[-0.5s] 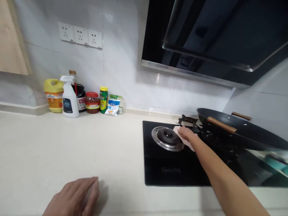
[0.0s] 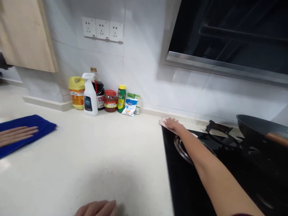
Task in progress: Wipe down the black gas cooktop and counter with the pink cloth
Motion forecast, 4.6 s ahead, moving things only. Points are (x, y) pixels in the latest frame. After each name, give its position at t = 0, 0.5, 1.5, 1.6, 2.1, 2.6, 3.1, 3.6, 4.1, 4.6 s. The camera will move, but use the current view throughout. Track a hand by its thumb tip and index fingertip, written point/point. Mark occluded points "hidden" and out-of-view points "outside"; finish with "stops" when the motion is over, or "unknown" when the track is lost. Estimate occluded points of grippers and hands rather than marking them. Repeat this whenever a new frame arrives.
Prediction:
pink cloth with purple patch: (171, 126) (140, 132) (147, 151) (148, 148) (151, 119) (142, 124) (94, 138) outside (133, 131) (158, 123)
right hand: (162, 122)/(164, 120) (126, 134)/(128, 128) (196, 155)/(187, 151) (196, 158)/(186, 155) (173, 190)/(171, 188) (181, 179)/(182, 186) (184, 166)/(182, 171) (192, 158)/(186, 159) (237, 151)/(232, 147) (228, 150)/(220, 146)

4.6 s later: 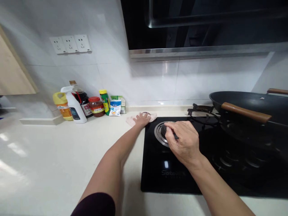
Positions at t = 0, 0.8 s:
pink cloth with purple patch: (142, 118) (141, 209)
left hand: (150, 117)/(148, 114) outside
right hand: (170, 128)/(164, 126) (174, 126)/(170, 125)

